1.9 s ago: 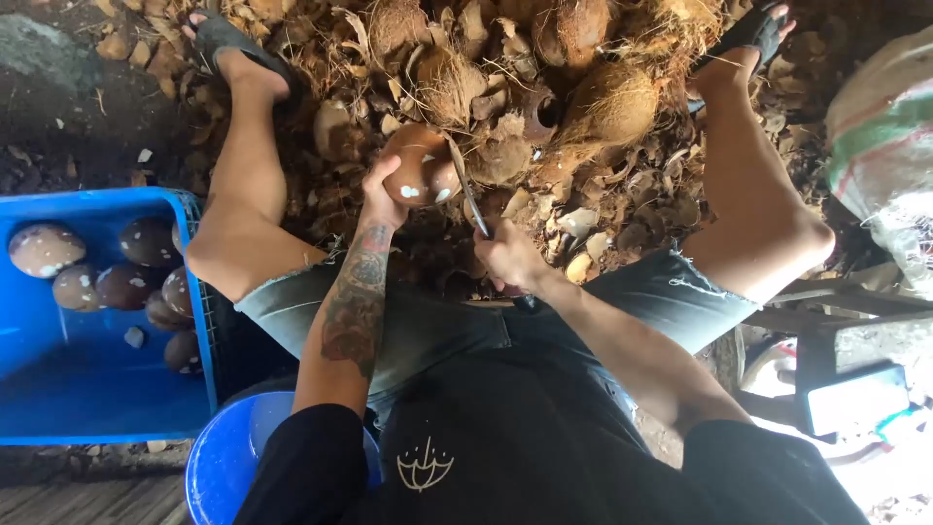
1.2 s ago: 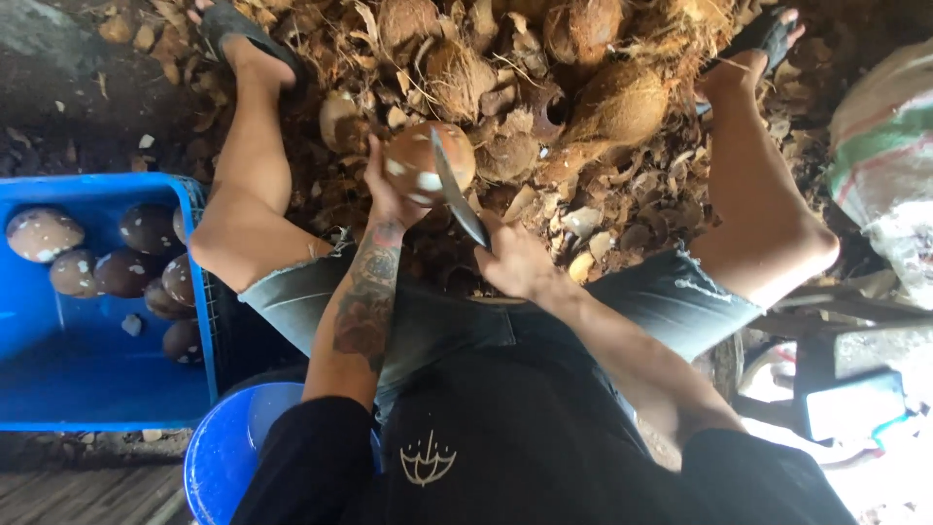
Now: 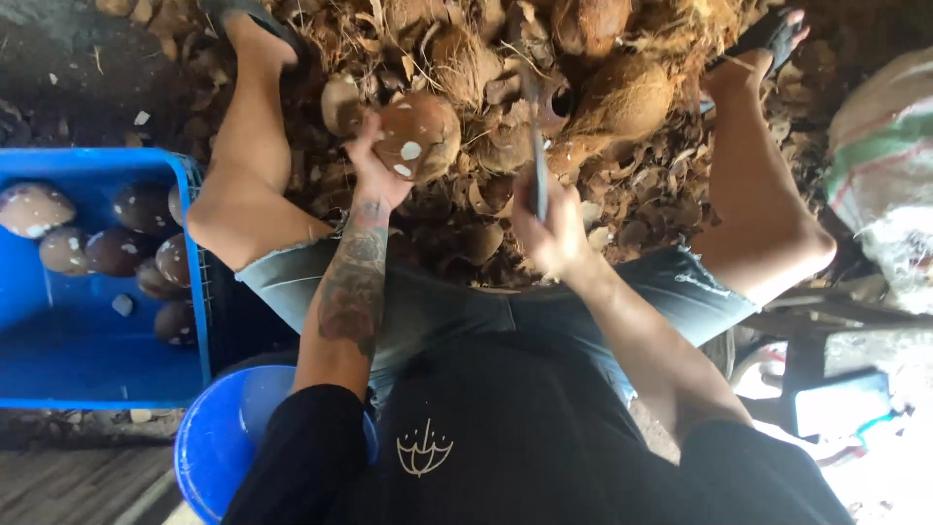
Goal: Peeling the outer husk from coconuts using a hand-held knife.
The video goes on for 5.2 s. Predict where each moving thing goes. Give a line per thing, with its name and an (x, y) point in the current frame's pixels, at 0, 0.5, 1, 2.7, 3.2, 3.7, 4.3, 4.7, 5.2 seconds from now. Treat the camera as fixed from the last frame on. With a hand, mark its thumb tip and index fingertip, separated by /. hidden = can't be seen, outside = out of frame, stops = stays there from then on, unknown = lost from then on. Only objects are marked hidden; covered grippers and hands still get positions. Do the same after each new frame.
brown coconut with white patches: (417, 137) (412, 144) (410, 142) (419, 146) (422, 151) (430, 151) (438, 145) (420, 141) (400, 132)
large dark-handled knife: (538, 168) (518, 180) (514, 170) (507, 174) (506, 191) (489, 193) (578, 192) (542, 153) (519, 178)
left hand: (366, 110)/(395, 105) (369, 111)/(393, 110) (366, 120)/(387, 114) (379, 123)/(404, 120) (376, 122)/(403, 117) (390, 119)/(414, 118) (414, 120)/(424, 129) (367, 118)/(403, 112) (337, 124)/(379, 102)
right hand: (527, 206)/(513, 204) (513, 211)/(503, 206) (509, 206)/(510, 209) (501, 220)/(502, 215) (501, 220)/(501, 238) (488, 222)/(484, 228) (506, 221)/(511, 217) (522, 191)/(513, 183) (513, 204)/(500, 205)

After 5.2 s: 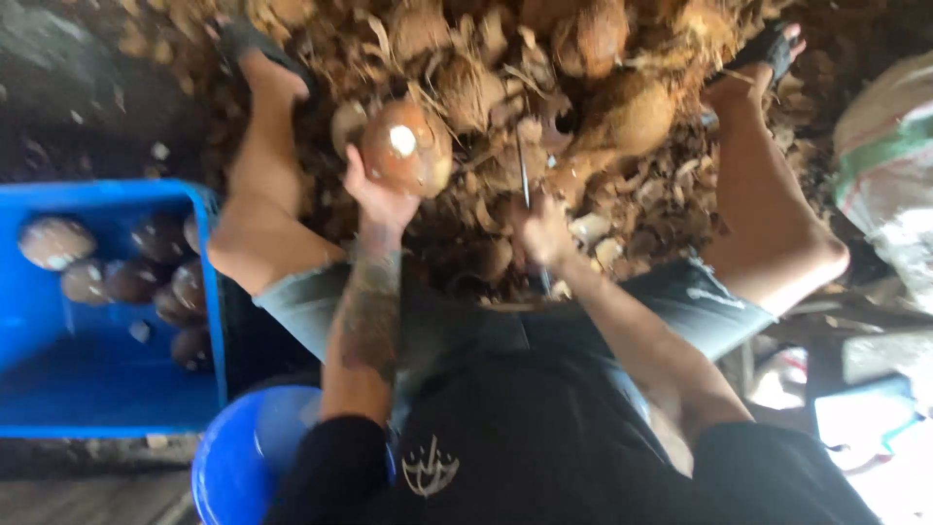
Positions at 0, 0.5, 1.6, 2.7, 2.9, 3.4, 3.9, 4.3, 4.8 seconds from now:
brown coconut with white patches: (407, 149) (414, 148) (427, 160) (440, 175) (433, 167) (426, 175) (426, 178) (437, 181) (426, 173)
large dark-handled knife: (526, 190) (497, 205) (502, 209) (497, 212) (487, 207) (496, 221) (534, 222) (531, 185) (483, 220)
left hand: (346, 144)/(386, 121) (371, 133)/(397, 126) (380, 138)/(406, 135) (400, 139)/(425, 140) (393, 136)/(432, 133) (382, 150)/(413, 147) (390, 161)/(409, 156) (388, 160)/(417, 147) (388, 149)/(410, 146)
right hand: (521, 215)/(508, 217) (497, 239)/(491, 238) (491, 242)/(495, 248) (492, 245)/(493, 249) (492, 248)/(492, 243) (496, 250)/(497, 260) (503, 261)/(509, 258) (511, 237)/(509, 228) (487, 246)/(485, 232)

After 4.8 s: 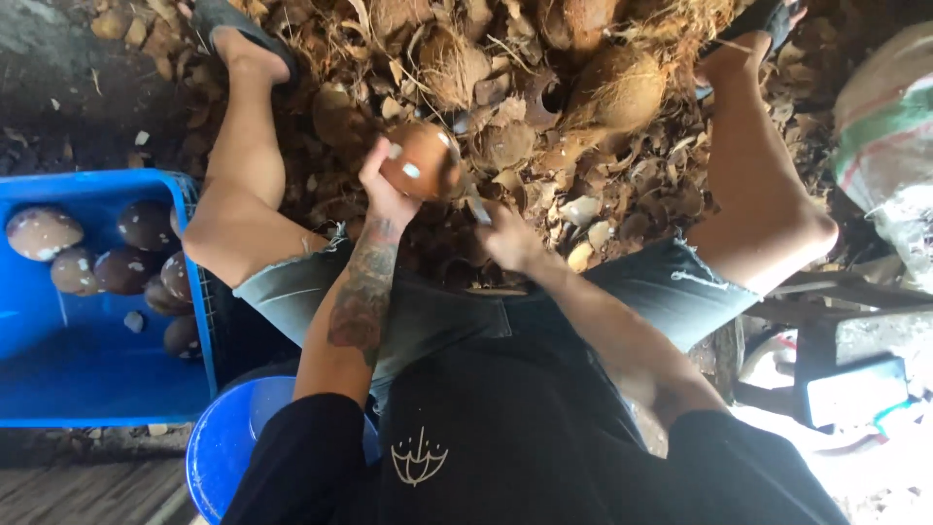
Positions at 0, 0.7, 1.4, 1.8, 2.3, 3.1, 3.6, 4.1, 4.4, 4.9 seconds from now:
brown coconut with white patches: (421, 160) (401, 140) (423, 161) (404, 153) (423, 163) (421, 155) (429, 169) (444, 179) stops
large dark-handled knife: (478, 209) (571, 168) (481, 223) (510, 177) (487, 189) (493, 190) (504, 183) (479, 182) (475, 168) (529, 157)
left hand: (382, 136)/(404, 132) (360, 140)/(393, 121) (378, 130)/(405, 123) (356, 126)/(396, 117) (375, 131)/(406, 123) (379, 123)/(411, 121) (377, 137)/(420, 124) (412, 136)/(449, 142) (411, 147)/(450, 144) (396, 151)/(452, 137)
right hand: (483, 235)/(481, 220) (510, 247)/(509, 240) (490, 254)/(481, 247) (513, 214)/(501, 207) (481, 218)/(485, 218) (481, 209)/(485, 213) (493, 204)/(493, 208) (480, 209)/(488, 148) (470, 194)/(483, 142) (521, 150)/(524, 134)

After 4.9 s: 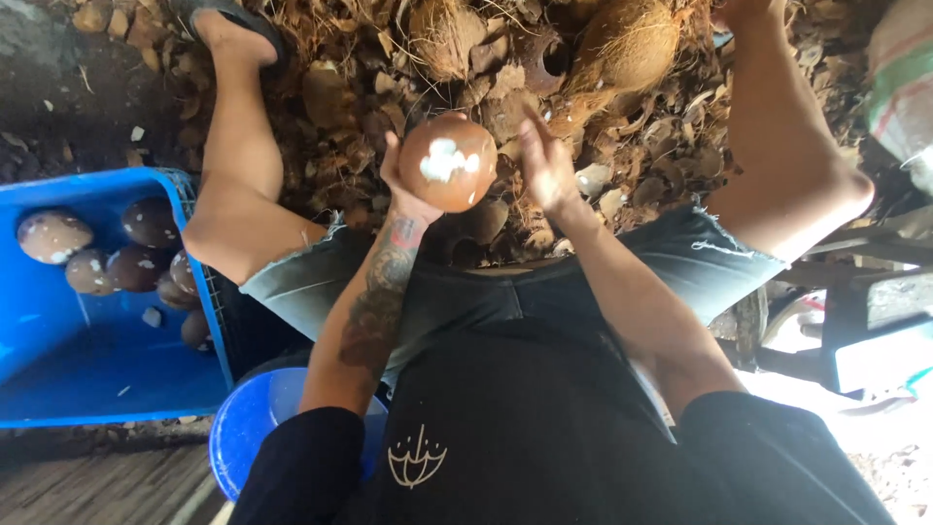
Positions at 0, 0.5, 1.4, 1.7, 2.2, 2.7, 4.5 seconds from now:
brown coconut with white patches: (446, 163) (452, 170) (457, 156) (460, 150) (442, 144) (457, 147) (463, 159)
large dark-handled knife: (534, 134) (526, 132) (501, 127) (514, 129) (480, 144) (479, 157) (554, 116)
left hand: (391, 131)/(451, 114) (399, 127)/(468, 115) (419, 122)/(456, 118) (403, 120)/(458, 107) (405, 118)/(431, 99) (425, 112)/(445, 115) (441, 139)/(461, 113)
right hand: (525, 127)/(529, 108) (522, 130)/(504, 145) (503, 141)/(510, 110) (511, 128)/(510, 100) (485, 172)/(482, 119) (483, 185)/(480, 132) (570, 140)/(551, 113)

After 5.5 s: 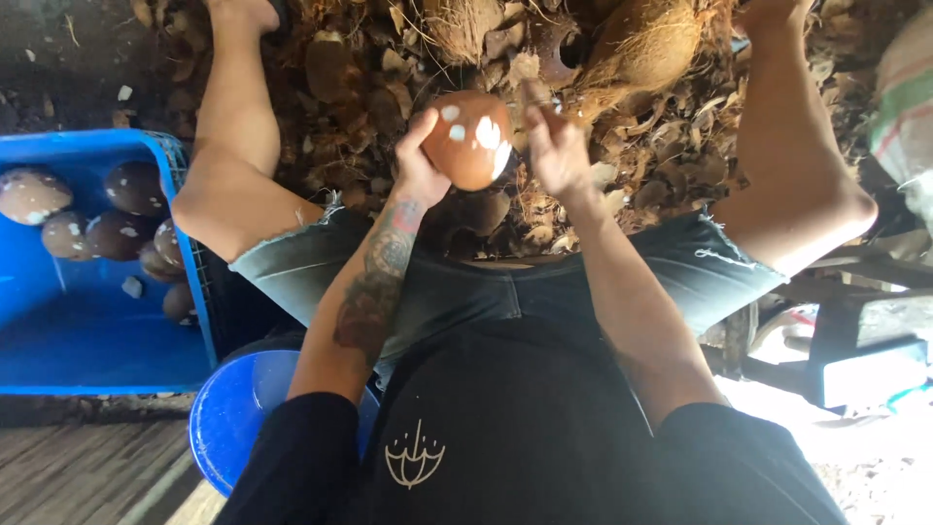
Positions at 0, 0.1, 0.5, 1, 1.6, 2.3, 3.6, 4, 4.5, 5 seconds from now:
large dark-handled knife: (536, 105) (494, 121) (482, 150) (485, 151) (484, 138) (481, 148) (471, 165) (486, 156) (587, 93) (478, 166)
left hand: (432, 111)/(451, 112) (436, 107)/(456, 109) (444, 114)/(453, 111) (434, 113)/(447, 111) (435, 114)/(442, 99) (455, 127)/(446, 100) (411, 97)/(442, 104) (421, 103)/(446, 106) (415, 114)/(452, 115) (397, 100)/(451, 99)
right hand: (555, 161)/(529, 97) (504, 146)/(499, 126) (487, 171)/(480, 148) (492, 177)/(487, 149) (503, 157)/(499, 123) (486, 175)/(479, 151) (475, 188)/(466, 138) (487, 174)/(478, 122) (583, 102)/(558, 110) (476, 190)/(468, 141)

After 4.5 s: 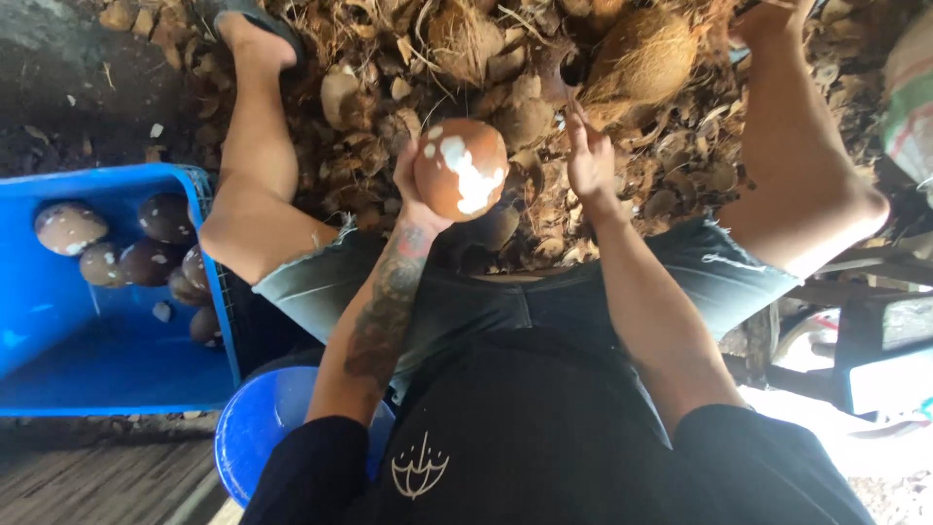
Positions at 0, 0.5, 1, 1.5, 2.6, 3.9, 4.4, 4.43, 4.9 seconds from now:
brown coconut with white patches: (459, 169) (451, 154) (455, 149) (419, 150) (433, 154) (427, 149) (475, 148) (476, 145) (492, 139)
large dark-handled knife: (574, 111) (474, 182) (490, 190) (613, 145) (606, 149) (614, 121) (500, 152) (501, 152) (504, 162)
left hand: (413, 138)/(448, 137) (396, 125)/(447, 123) (403, 126)/(451, 127) (370, 128)/(420, 122) (382, 134)/(425, 114) (375, 127)/(413, 118) (449, 112)/(478, 120) (452, 109)/(482, 119) (463, 100)/(470, 108)
right hand: (571, 119)/(549, 128) (473, 206)/(463, 160) (476, 210)/(460, 150) (614, 106)/(602, 99) (608, 114)/(588, 135) (607, 106)/(594, 117) (499, 170)/(508, 133) (498, 170)/(509, 131) (505, 177)/(505, 159)

